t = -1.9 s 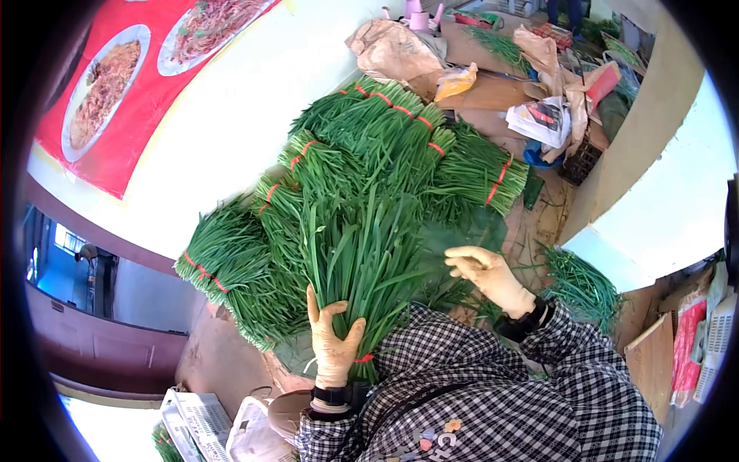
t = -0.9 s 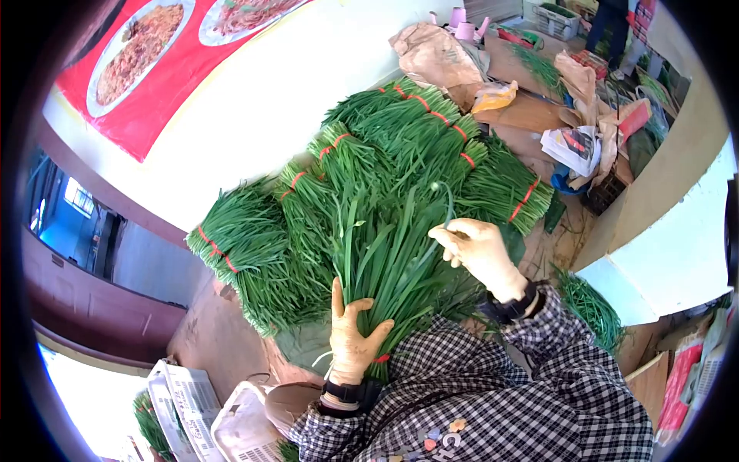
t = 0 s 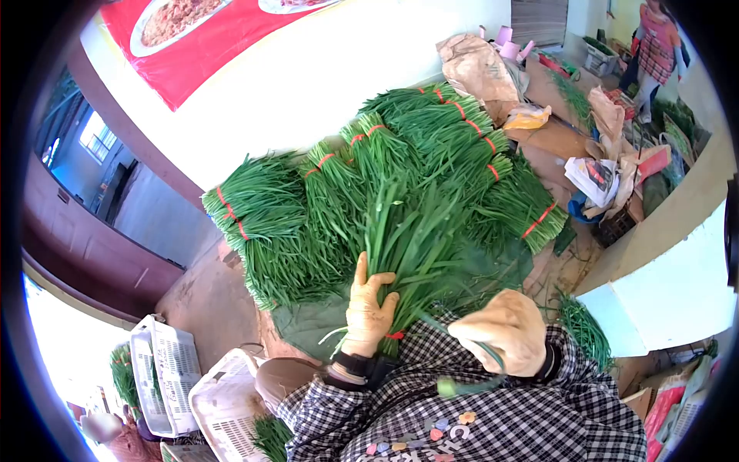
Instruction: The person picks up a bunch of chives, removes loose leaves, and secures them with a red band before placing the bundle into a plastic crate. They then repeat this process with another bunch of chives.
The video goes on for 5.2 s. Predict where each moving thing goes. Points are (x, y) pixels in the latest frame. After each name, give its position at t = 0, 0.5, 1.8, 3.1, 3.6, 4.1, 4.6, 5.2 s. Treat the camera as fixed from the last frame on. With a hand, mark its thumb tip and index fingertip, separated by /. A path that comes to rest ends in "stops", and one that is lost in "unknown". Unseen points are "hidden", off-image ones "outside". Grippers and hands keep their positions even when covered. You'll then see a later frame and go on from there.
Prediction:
right hand: (458, 331)/(449, 326) (580, 284)/(574, 287) (417, 287)/(414, 274) (562, 244)/(552, 253) (480, 241)/(474, 221) (395, 220)/(407, 206) (420, 231)/(432, 231) (423, 235)/(426, 226)

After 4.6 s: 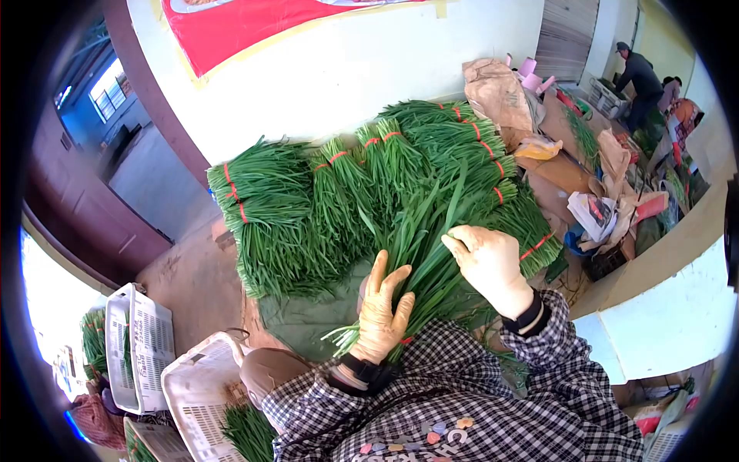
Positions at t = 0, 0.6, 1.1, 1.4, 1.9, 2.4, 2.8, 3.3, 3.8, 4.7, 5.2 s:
chive bunch with red band: (427, 263) (428, 264) (431, 252) (431, 254) (429, 255) (431, 255) (421, 263) (430, 262) (427, 272) (421, 268) (463, 257)
chive flower stalk: hidden hidden hidden hidden hidden (418, 260) (438, 278) (415, 378) hidden hidden hidden
left hand: (407, 294)/(407, 268) (411, 298)/(408, 290) (410, 296)/(406, 288) (411, 296)/(406, 289) (412, 296)/(406, 290) (416, 301)/(409, 290) (402, 304)/(381, 267) (402, 306)/(386, 272) (403, 316)/(382, 272) (389, 276)/(390, 259) (449, 308)/(455, 260)
right hand: (447, 236)/(458, 238) (450, 240)/(454, 232) (423, 294)/(422, 278) (430, 284)/(429, 270) (427, 284)/(430, 268) (413, 289)/(412, 275) (420, 285)/(422, 281) (397, 346)/(392, 339) (564, 345)/(566, 351) (440, 291)/(435, 286) (442, 289)/(433, 278)

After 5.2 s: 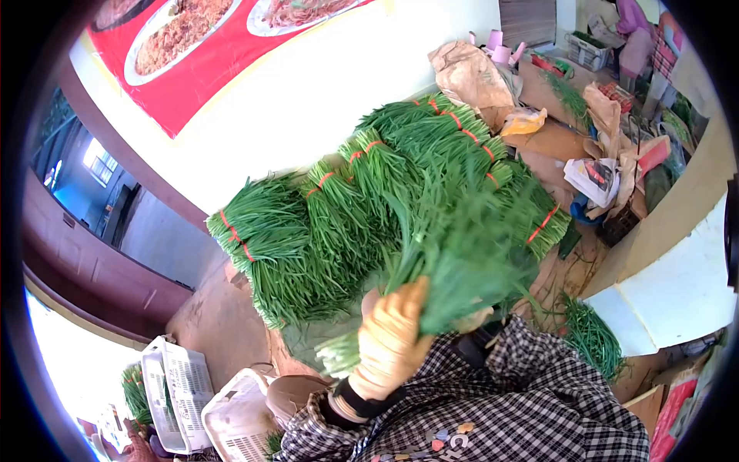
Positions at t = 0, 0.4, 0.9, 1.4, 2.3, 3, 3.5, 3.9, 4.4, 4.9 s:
chive bunch with red band: (445, 266) (454, 287) (450, 289) (417, 276) (404, 283) (417, 280) (413, 278) (416, 277) (418, 281) (427, 280)
left hand: (429, 325)/(422, 279) (398, 316)/(375, 279) (409, 303)/(410, 290) (385, 294)/(387, 290) (395, 337)/(355, 297) (386, 340)/(373, 310) (392, 340)/(376, 311) (394, 344)/(376, 311) (384, 343)/(370, 313) (387, 342)/(376, 311)
right hand: (436, 298)/(425, 289) (443, 294)/(435, 283) (464, 280)/(458, 269) (510, 255)/(499, 244) (420, 305)/(419, 298) (376, 411)/(368, 405) (399, 337)/(389, 323) (394, 349)/(391, 342) (482, 341)/(477, 339) (510, 230)/(507, 217)

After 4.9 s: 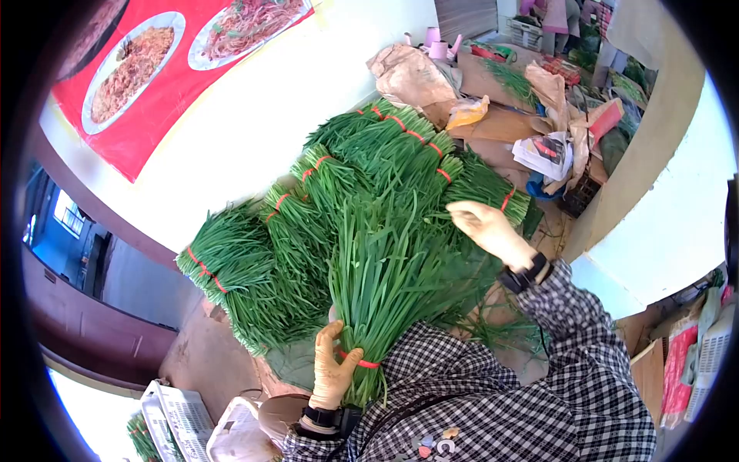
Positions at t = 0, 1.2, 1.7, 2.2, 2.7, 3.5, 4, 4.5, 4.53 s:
chive bunch with red band: (383, 283) (373, 283) (363, 286) (360, 277) (355, 280) (360, 277) (363, 274) stops
chive flower stalk: hidden hidden hidden hidden hidden hidden (378, 267) (390, 273) (385, 281)
left hand: (356, 349)/(339, 321) (361, 353)/(364, 319) (355, 344)/(352, 311) (375, 286)/(382, 278) (375, 287)/(379, 274) (378, 290)/(385, 287) (375, 289)/(379, 279) (373, 308)/(366, 278) (372, 307)/(365, 278)
right hand: (456, 220)/(452, 208) (388, 215)/(380, 212) (383, 236)/(368, 233) (350, 233)/(330, 211) (368, 268)/(363, 260) (369, 271)/(369, 272) (371, 278)/(369, 275) (376, 299)/(367, 291) (375, 304)/(365, 297)

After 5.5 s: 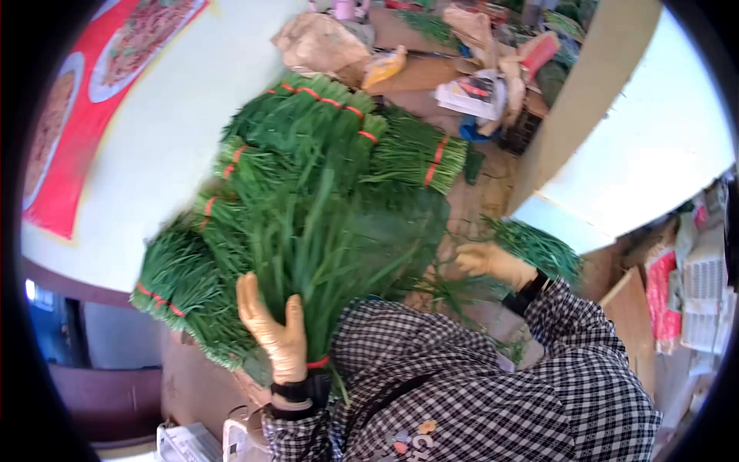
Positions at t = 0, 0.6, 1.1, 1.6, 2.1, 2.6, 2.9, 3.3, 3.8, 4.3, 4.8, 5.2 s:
chive bunch with red band: (309, 271) (297, 283) (317, 281) (355, 278) (350, 278) (321, 285) (289, 281) (310, 279) (314, 284) (297, 304) (297, 317) (306, 314)
left hand: (287, 298)/(250, 274) (291, 298)/(277, 277) (287, 301)/(277, 277) (344, 328)/(349, 289) (328, 351)/(276, 310) (310, 348)/(295, 315) (288, 339)/(263, 322) (306, 336)/(268, 320) (322, 334)/(272, 304) (292, 329)/(261, 316) (290, 354)/(280, 339) (296, 356)/(290, 344)
right hand: (464, 256)/(460, 248) (318, 282)/(303, 264) (377, 267)/(348, 275) (353, 240)/(334, 219) (345, 241)/(329, 220) (349, 225)/(321, 216) (350, 249)/(340, 233) (373, 298)/(368, 294) (310, 260)/(291, 254) (302, 292)/(302, 287) (280, 283)/(278, 279) (277, 287)/(272, 279)

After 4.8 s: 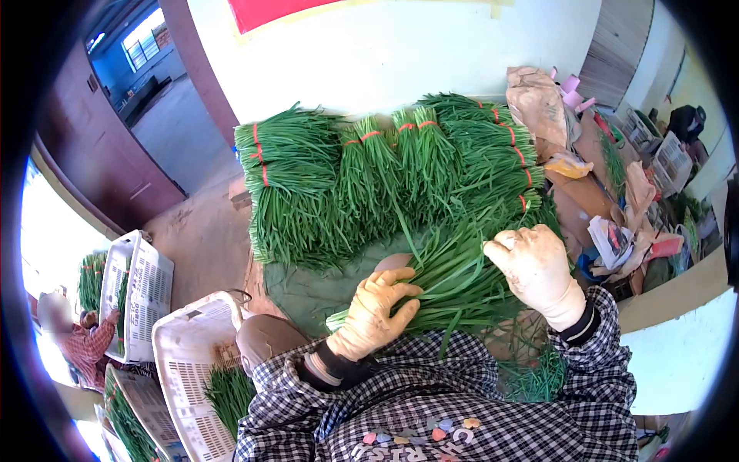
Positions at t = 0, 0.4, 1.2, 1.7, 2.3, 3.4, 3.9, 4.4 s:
chive bunch with red band: (453, 283) (448, 286) (462, 291) (474, 288) (460, 283) stops
chive flower stalk: (479, 252) (480, 259) (543, 287) hidden hidden hidden hidden hidden
left hand: (413, 303)/(418, 286) (401, 308)/(409, 296) (412, 299)/(416, 258) (460, 291)/(436, 233) (442, 256)/(444, 245) (441, 257)/(445, 245) (444, 259)/(447, 249) (444, 259)/(431, 223)
right hand: (498, 254)/(500, 250) (498, 255)/(499, 247) (584, 288)/(584, 285) (544, 327)/(538, 319) (486, 309)/(490, 296) (555, 270)/(561, 257) (483, 258)/(486, 256) (498, 292)/(499, 280)

